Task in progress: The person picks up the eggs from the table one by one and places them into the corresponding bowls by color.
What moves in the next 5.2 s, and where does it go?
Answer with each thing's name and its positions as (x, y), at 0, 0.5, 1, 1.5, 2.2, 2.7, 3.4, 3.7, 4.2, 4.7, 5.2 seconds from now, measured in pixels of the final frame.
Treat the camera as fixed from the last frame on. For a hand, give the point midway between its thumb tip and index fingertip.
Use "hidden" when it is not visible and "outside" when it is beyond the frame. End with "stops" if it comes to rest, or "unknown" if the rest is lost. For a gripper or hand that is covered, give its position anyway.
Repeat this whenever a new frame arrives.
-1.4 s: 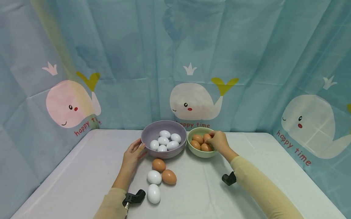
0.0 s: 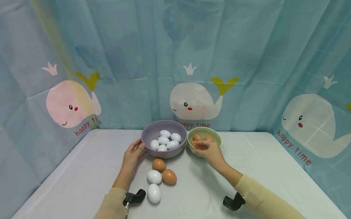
brown egg: (169, 176) (169, 176) (169, 176) (169, 176) (169, 177) (175, 168) (193, 144) (196, 141) (197, 139) (195, 137) (195, 136)
right hand: (190, 148) (183, 157) (176, 167) (168, 173) (164, 177) (171, 169) (189, 144) (193, 139) (194, 136) (192, 135) (192, 134)

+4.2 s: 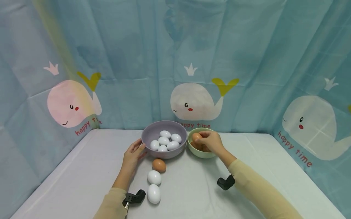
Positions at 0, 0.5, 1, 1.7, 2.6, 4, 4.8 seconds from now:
right hand: (194, 137) (192, 136) (192, 135) (195, 137) (179, 154) (157, 167) (156, 167)

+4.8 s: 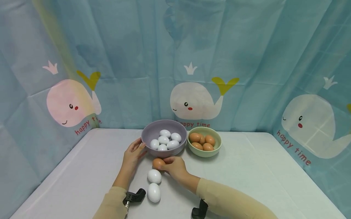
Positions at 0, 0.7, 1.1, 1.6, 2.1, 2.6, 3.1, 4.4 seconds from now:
brown egg: (159, 164) (174, 160) (189, 151) (200, 144) (204, 142) (204, 143) (204, 146) (204, 146)
right hand: (156, 166) (172, 161) (188, 151) (199, 144) (202, 142) (202, 142) (198, 140) (162, 171)

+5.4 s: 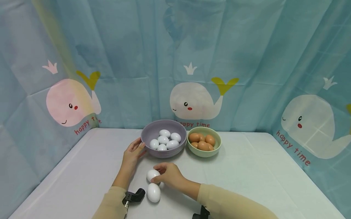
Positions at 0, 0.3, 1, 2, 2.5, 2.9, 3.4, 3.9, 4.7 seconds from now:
white egg: (154, 176) (153, 176) (161, 149) (162, 138) (161, 139) (161, 139) (162, 140) (161, 140) (161, 143)
right hand: (148, 177) (148, 177) (156, 148) (157, 137) (155, 139) (155, 140) (156, 140) (156, 141) (156, 144)

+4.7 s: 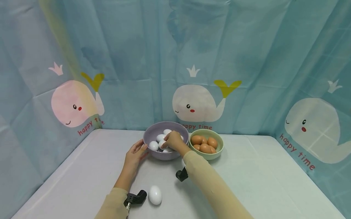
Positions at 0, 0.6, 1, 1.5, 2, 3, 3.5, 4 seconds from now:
white egg: (155, 195) (155, 195) (155, 195) (155, 195) (155, 195) (155, 195) (155, 195) (157, 187)
right hand: (158, 146) (157, 142) (161, 152) (160, 170) (154, 187) (150, 195) (151, 195) (153, 187)

